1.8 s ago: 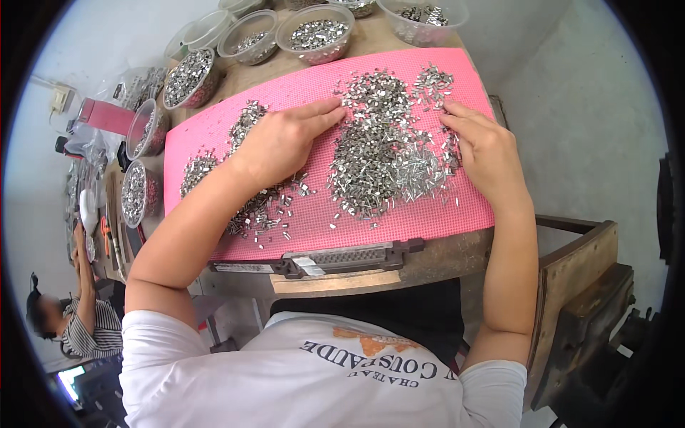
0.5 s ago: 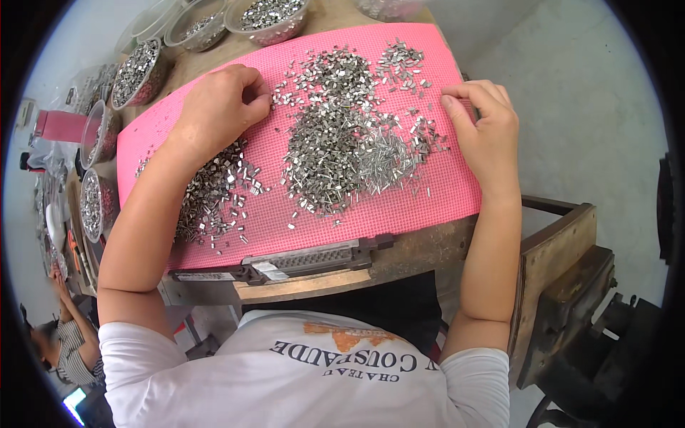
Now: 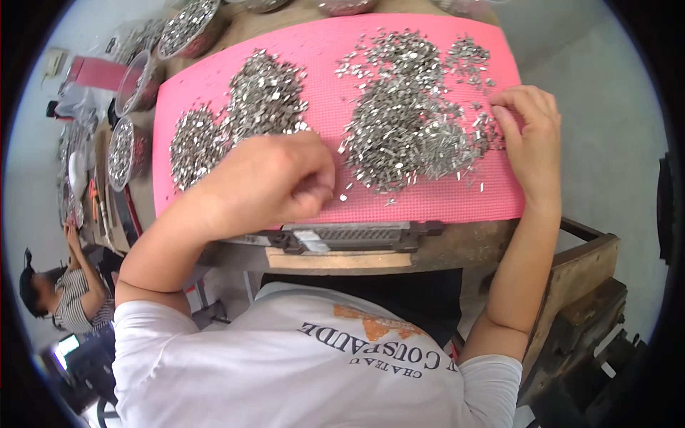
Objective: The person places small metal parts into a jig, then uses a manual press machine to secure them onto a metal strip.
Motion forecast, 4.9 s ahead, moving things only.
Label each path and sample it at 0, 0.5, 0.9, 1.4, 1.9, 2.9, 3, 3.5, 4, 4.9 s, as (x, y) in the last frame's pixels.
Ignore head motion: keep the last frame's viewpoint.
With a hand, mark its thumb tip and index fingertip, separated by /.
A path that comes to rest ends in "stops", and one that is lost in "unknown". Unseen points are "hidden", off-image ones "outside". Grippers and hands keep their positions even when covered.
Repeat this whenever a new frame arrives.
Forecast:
small silver metal link: (491, 105) (487, 196) (408, 231) (403, 227) (400, 231) hidden hidden hidden hidden hidden
small silver metal link: hidden hidden hidden hidden hidden hidden hidden hidden (361, 54) (404, 237)
left hand: (314, 193)/(318, 183) (313, 197)/(311, 187) (322, 194)/(310, 192) (315, 199)/(315, 190) (330, 203)/(331, 196) (353, 189)/(357, 170) (332, 125)/(330, 101) (357, 57)/(351, 46) (346, 59)/(333, 53) (339, 162)/(338, 154)
right hand: (497, 108)/(498, 101) (491, 197)/(491, 190) (412, 232)/(416, 230) (405, 231)/(409, 226) (405, 231)/(407, 221) (422, 216)/(424, 202) (425, 189)/(426, 173) (368, 42)/(365, 39) (371, 46)/(366, 44) (414, 236)/(414, 233)

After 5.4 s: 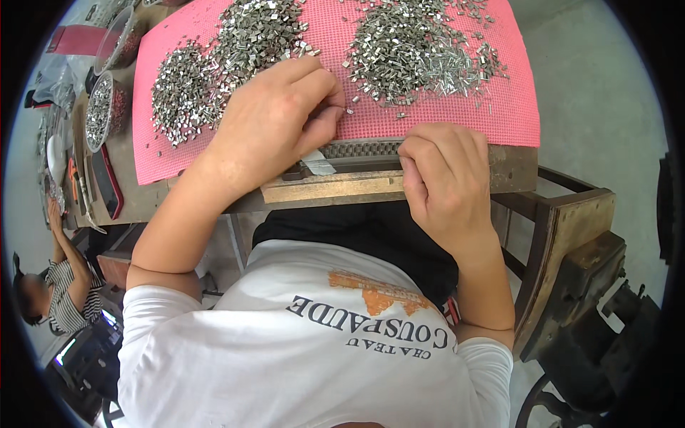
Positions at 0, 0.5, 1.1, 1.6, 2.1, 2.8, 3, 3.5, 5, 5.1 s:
small silver metal link: (346, 109) (379, 156) (376, 152) (383, 154) hidden hidden hidden hidden hidden hidden
left hand: (329, 115)/(327, 104) (356, 157)/(364, 148) (354, 153)/(362, 142) (362, 156)/(372, 147) (360, 150)/(370, 134) (371, 147)/(392, 121) (378, 148)/(399, 116) (201, 146)/(193, 126) (193, 137)/(190, 132) (194, 137)/(190, 135)
right hand: (408, 163)/(405, 149) (425, 174)/(429, 162) (398, 188)/(399, 186) (404, 163)/(402, 155) (395, 159)/(390, 146) (417, 147)/(413, 138) (423, 148)/(422, 135) (387, 139)/(379, 130) (282, 143)/(250, 134) (279, 141)/(248, 132)

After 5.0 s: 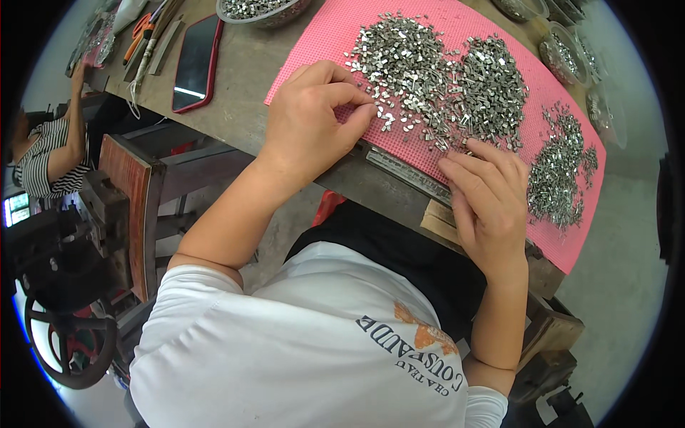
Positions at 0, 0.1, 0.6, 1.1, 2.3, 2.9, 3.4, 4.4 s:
small silver metal link: hidden hidden hidden (382, 116) (504, 236) (491, 229) hidden hidden
left hand: (365, 110)/(364, 102) (364, 110)/(361, 105) (358, 115)/(354, 107) (352, 119)/(353, 107) (467, 216)/(477, 208) (464, 220)/(485, 217) (470, 221)/(481, 217) (477, 218)/(498, 213)
right hand: (456, 187)/(447, 164) (455, 185)/(447, 163) (415, 136)/(407, 127) (400, 121)/(397, 118) (505, 239)/(512, 236) (491, 237)/(498, 232) (494, 236)/(502, 235) (502, 231)/(510, 228)

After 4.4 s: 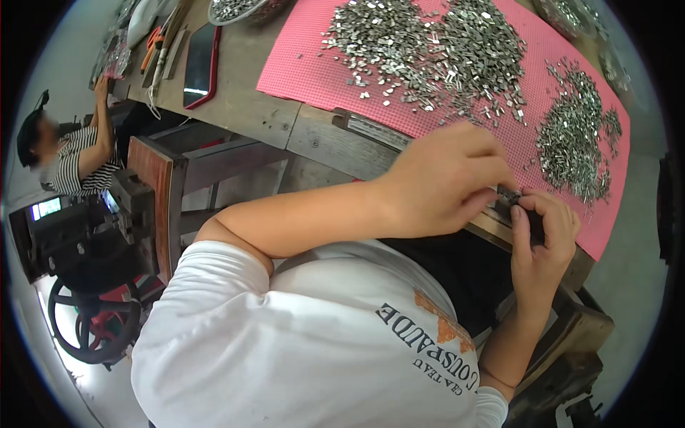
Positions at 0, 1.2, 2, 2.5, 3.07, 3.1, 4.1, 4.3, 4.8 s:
long dark metal jig: (471, 182) (471, 182) (471, 182) (471, 182) (471, 182) (471, 182) (471, 182) (471, 182) (472, 196)
small silver metal link: hidden (371, 86) (515, 145) (527, 214) (511, 207) (510, 208) hidden hidden hidden
left hand: (486, 191)/(508, 183) (335, 79)/(335, 68) (309, 55)/(302, 47) (280, 52)/(279, 45) (416, 127)/(418, 119) (432, 144)/(436, 136) (491, 196)/(521, 179) (454, 186)/(507, 121) (419, 187)/(452, 170)
right hand: (518, 209)/(526, 204) (389, 81)/(387, 87) (519, 148)/(516, 138) (529, 219)/(535, 216) (516, 213)/(520, 212) (515, 213)/(519, 211) (509, 213)/(523, 209) (521, 230)/(545, 211) (516, 243)/(540, 224)

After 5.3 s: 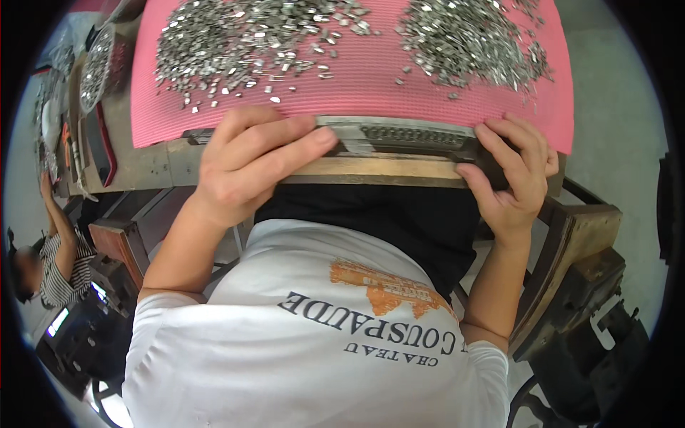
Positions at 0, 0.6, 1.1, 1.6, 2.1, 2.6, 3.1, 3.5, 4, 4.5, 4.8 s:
small silver metal clip: hidden hidden hidden hidden hidden hidden hidden hidden (355, 71) (404, 74) (423, 113)
left hand: (302, 154)/(328, 128) (309, 139)/(320, 105) (316, 88)/(300, 81) (305, 82)/(294, 73) (308, 90)/(319, 77) (310, 100)/(316, 81) (306, 97)/(323, 84) (312, 99)/(323, 86) (304, 99)/(315, 78) (312, 100)/(321, 86) (304, 96)/(314, 83)
right hand: (456, 167)/(474, 130) (462, 149)/(464, 102) (335, 36)/(282, 19) (434, 111)/(382, 77) (430, 125)/(417, 99) (404, 111)/(396, 95) (418, 99)/(417, 86) (400, 76)/(387, 69) (384, 66)/(379, 64) (424, 70)/(417, 64) (435, 113)/(431, 108)

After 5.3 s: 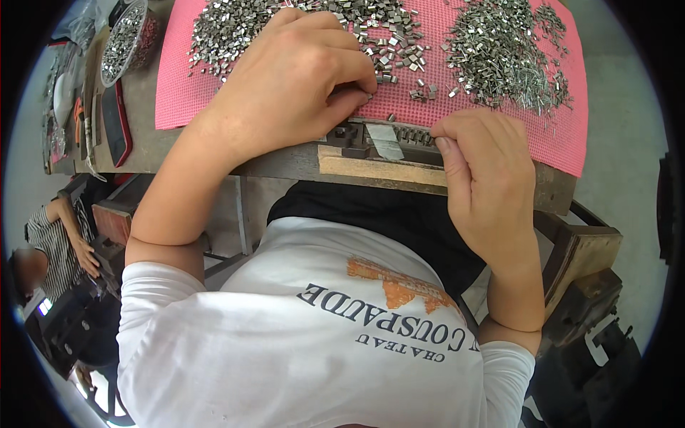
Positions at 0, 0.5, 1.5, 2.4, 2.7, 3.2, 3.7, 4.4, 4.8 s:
small silver metal clip: (370, 95) (415, 133) hidden hidden hidden hidden hidden hidden hidden
left hand: (350, 94)/(356, 88) (385, 138)/(399, 128) (367, 128)/(401, 110) (420, 87)/(432, 86) (433, 90)/(440, 85) (406, 86)/(413, 83) (385, 80)/(413, 58) (369, 106)/(384, 91) (365, 102)/(372, 86)
right hand: (448, 143)/(445, 135) (431, 150)/(434, 138) (420, 148)/(422, 139) (463, 117)/(467, 114) (458, 110)/(459, 104) (439, 102)/(446, 95) (454, 89)/(459, 89) (437, 88)/(434, 82) (446, 86)/(444, 83)

